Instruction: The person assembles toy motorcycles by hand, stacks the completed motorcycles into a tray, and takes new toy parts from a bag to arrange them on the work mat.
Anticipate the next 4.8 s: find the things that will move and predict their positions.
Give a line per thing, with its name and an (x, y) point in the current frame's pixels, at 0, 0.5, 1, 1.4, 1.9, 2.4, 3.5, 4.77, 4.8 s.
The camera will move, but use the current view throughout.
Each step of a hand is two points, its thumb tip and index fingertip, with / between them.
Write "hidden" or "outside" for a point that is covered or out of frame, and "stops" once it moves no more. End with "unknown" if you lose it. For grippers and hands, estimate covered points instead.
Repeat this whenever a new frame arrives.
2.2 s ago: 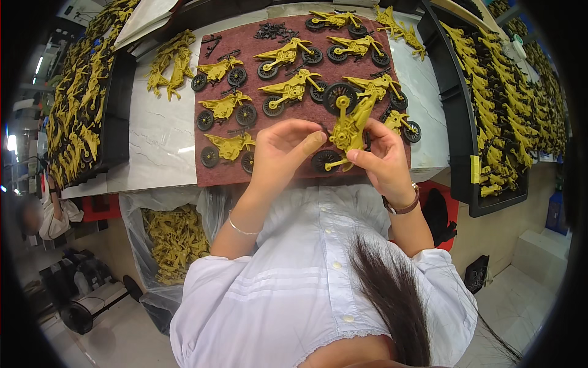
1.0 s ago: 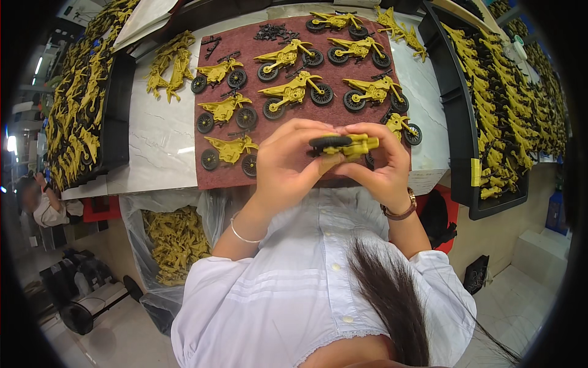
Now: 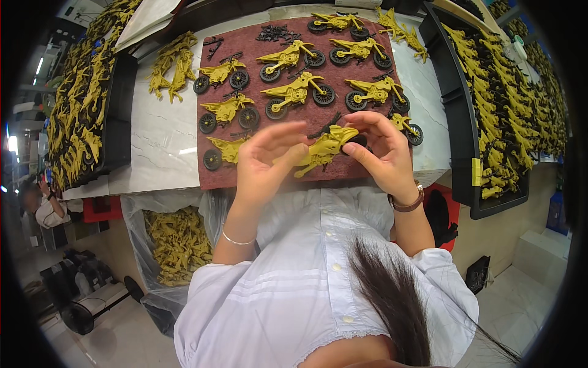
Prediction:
yellow toy motorcycle: (323, 149) (331, 149) (324, 139) (328, 135) (301, 143) stops
yellow toy motorcycle: (229, 151) (229, 151) (229, 151) (229, 151) (229, 151) (231, 151) (289, 153) (324, 160) (324, 158)
yellow plastic motorcycle body shell: (414, 42) (414, 42) (414, 42) (414, 42) (411, 41) (418, 67) (307, 121) (320, 151) (320, 149)
left hand: (305, 153)/(298, 124) (320, 162)/(318, 134) (318, 147)/(317, 120) (319, 142)/(319, 118) (295, 133)/(289, 118) (218, 147)/(206, 135) (251, 136)/(275, 133) (312, 152)/(315, 134) (311, 150)/(314, 133)
right hand: (345, 151)/(349, 117) (339, 160)/(338, 137) (343, 159)/(354, 121) (343, 154)/(342, 129) (406, 57)/(419, 45) (418, 75)/(425, 77) (349, 138)/(343, 123) (345, 157)/(341, 138) (344, 156)/(341, 138)

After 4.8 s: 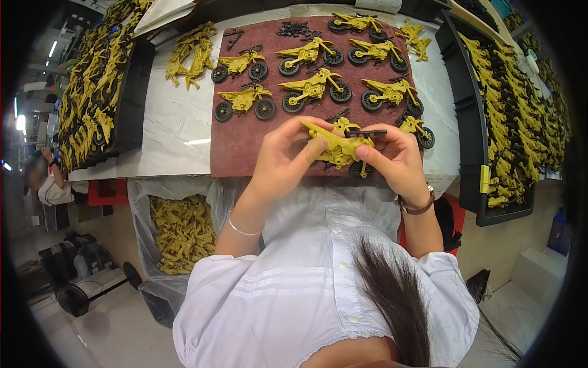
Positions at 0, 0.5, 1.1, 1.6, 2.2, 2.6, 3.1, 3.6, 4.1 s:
yellow toy motorcycle: (340, 152) (348, 139) (348, 145) (349, 144) (337, 154) (304, 146) (235, 136) stops
yellow toy motorcycle: (243, 101) (243, 101) (243, 101) (243, 101) (243, 101) (243, 101) (243, 101) (246, 102) (238, 82)
yellow plastic motorcycle body shell: (338, 142) (361, 126) (362, 131) (363, 129) (337, 142) (306, 133) hidden hidden hidden
yellow plastic motorcycle body shell: hidden hidden hidden hidden hidden (424, 41) (414, 34) (424, 42) (406, 58)
left hand: (328, 143)/(331, 128) (332, 156)/(334, 143) (327, 160)/(331, 155) (334, 160)/(332, 154) (336, 158)/(332, 123) (282, 137)/(271, 119) (217, 112)/(206, 105) (227, 102)/(218, 93) (214, 87)/(222, 73)
right hand: (359, 153)/(356, 135) (354, 154)/(351, 132) (347, 163)/(344, 143) (347, 158)/(346, 142) (333, 172)/(338, 145) (322, 168)/(321, 128) (405, 38)/(417, 34) (426, 52)/(434, 54) (420, 72)/(422, 61)

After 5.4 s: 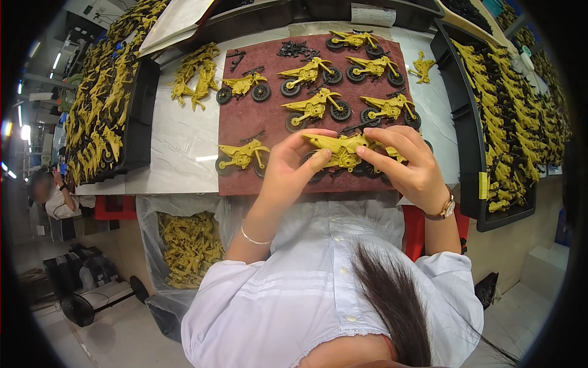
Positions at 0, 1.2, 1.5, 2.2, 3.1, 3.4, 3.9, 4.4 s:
yellow toy motorcycle: (343, 156) (352, 161) (367, 140) (362, 152) (347, 164) (345, 169) (342, 160) (339, 168)
yellow plastic motorcycle body shell: (338, 144) (346, 153) (374, 126) (379, 144) (362, 162) (356, 166) (339, 151) hidden
left hand: (328, 154)/(333, 136) (338, 164)/(342, 146) (335, 163)/(336, 137) (336, 170)/(336, 158) (354, 185)/(347, 136) (351, 179)/(349, 158) (318, 159)/(311, 130) (325, 186)/(329, 158)
right hand: (381, 168)/(366, 149) (370, 161)/(366, 142) (371, 162)/(378, 133) (356, 171)/(354, 147) (346, 182)/(348, 165) (343, 186)/(345, 165) (359, 169)/(364, 143) (352, 183)/(357, 152)

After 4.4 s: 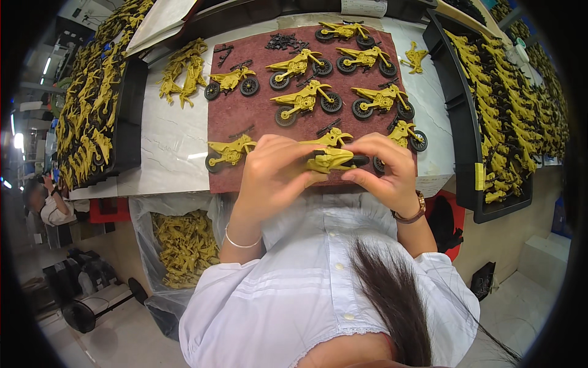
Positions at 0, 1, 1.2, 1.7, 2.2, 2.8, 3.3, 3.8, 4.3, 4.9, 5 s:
yellow toy motorcycle: (331, 161) (267, 140) (241, 121) (242, 113) stops
yellow toy motorcycle: (230, 81) (230, 81) (230, 81) (232, 80) (224, 79) (311, 116) (329, 143) (334, 144) (340, 149) (346, 141) (347, 140)
yellow plastic motorcycle body shell: (414, 58) (417, 66) (418, 75) (420, 90) (424, 99) (340, 100) (327, 130) (334, 134) (339, 139) (360, 128) (361, 127)
left hand: (317, 180)/(320, 151) (257, 151)/(268, 121) (244, 131)/(245, 100) (222, 86)/(222, 74) (212, 80)/(209, 74) (270, 101)/(296, 102) (286, 111)/(317, 118) (319, 137)/(322, 124) (323, 146)/(329, 127) (327, 155)/(328, 144) (331, 159)/(332, 147)
right hand: (345, 176)/(349, 144) (409, 74)/(414, 67) (415, 88)/(424, 87) (425, 101)/(431, 96) (430, 110)/(434, 105) (372, 122)/(366, 103) (356, 144)/(346, 131) (360, 146)/(364, 123) (358, 150)/(358, 131) (348, 158)/(343, 136) (348, 156)/(345, 137)

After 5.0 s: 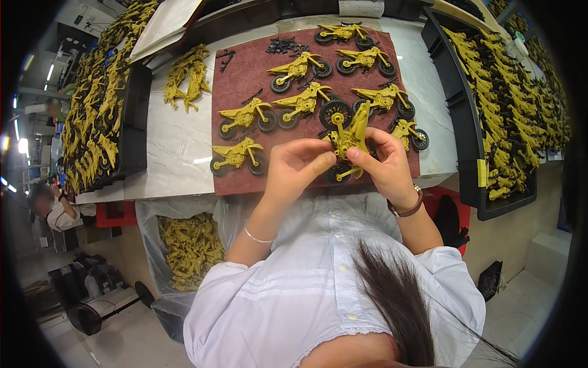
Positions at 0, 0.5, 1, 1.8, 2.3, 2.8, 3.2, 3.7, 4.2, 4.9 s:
yellow toy motorcycle: (329, 147) (329, 147) (329, 147) (329, 147) (329, 147) (329, 147) (329, 147) (329, 147) (329, 147) (342, 147)
yellow toy motorcycle: (346, 140) (347, 150) (331, 150) (323, 160) (345, 169) (350, 169) (333, 163) (320, 154) (334, 159) (340, 164)
yellow toy motorcycle: (401, 133) (401, 133) (401, 133) (401, 133) (401, 133) (401, 133) (401, 133) (401, 133) (416, 149) (411, 105)
yellow plastic motorcycle body shell: (359, 126) (360, 138) (329, 139) hidden hidden hidden hidden hidden hidden hidden
left hand: (331, 159)/(333, 148) (332, 165)/(330, 144) (318, 147)/(307, 116) (322, 176)/(323, 147) (337, 184)/(344, 154) (342, 183)/(346, 154) (329, 188)/(327, 142) (315, 160)/(314, 124) (330, 170)/(324, 143) (328, 176)/(320, 137)
right hand: (348, 155)/(345, 137) (344, 164)/(345, 148) (345, 168)/(346, 136) (386, 162)/(400, 121) (366, 196)/(374, 151) (349, 186)/(356, 158) (379, 181)/(390, 127) (415, 139)/(433, 121) (425, 153)/(427, 143) (383, 112)/(405, 81)

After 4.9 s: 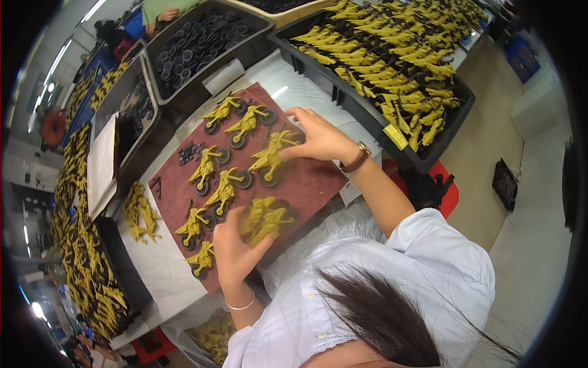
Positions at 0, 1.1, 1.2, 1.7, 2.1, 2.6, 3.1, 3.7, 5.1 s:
yellow toy motorcycle: (261, 212) (258, 203) (257, 202) (259, 198) (258, 197) (258, 196) (257, 197) (256, 196) (237, 205)
yellow toy motorcycle: (269, 224) (257, 216) (256, 215) (258, 213) (257, 212) (257, 211) (257, 211) (256, 210) (252, 213)
yellow toy motorcycle: (276, 153) (371, 175) (487, 107) (454, 84) (456, 84) (460, 90) (457, 89) (456, 90) hidden
yellow toy motorcycle: (272, 145) (323, 168) (428, 91) (444, 72) (445, 72) (444, 72) (444, 72) (444, 72) hidden
left hand: (272, 235)/(246, 212) (260, 227)/(238, 206) (260, 227)/(237, 206) (263, 226)/(241, 206) (262, 226)/(240, 204) (263, 225)/(240, 201) (263, 226)/(239, 201) (263, 225)/(240, 201) (256, 230)/(235, 205)
right hand: (284, 156)/(287, 115) (354, 167)/(342, 145) (440, 119)/(439, 88) (462, 94)/(452, 66) (467, 89)/(458, 65) (468, 91)/(465, 75) (460, 87)/(467, 79) (464, 92)/(466, 76) (351, 88)/(340, 53)

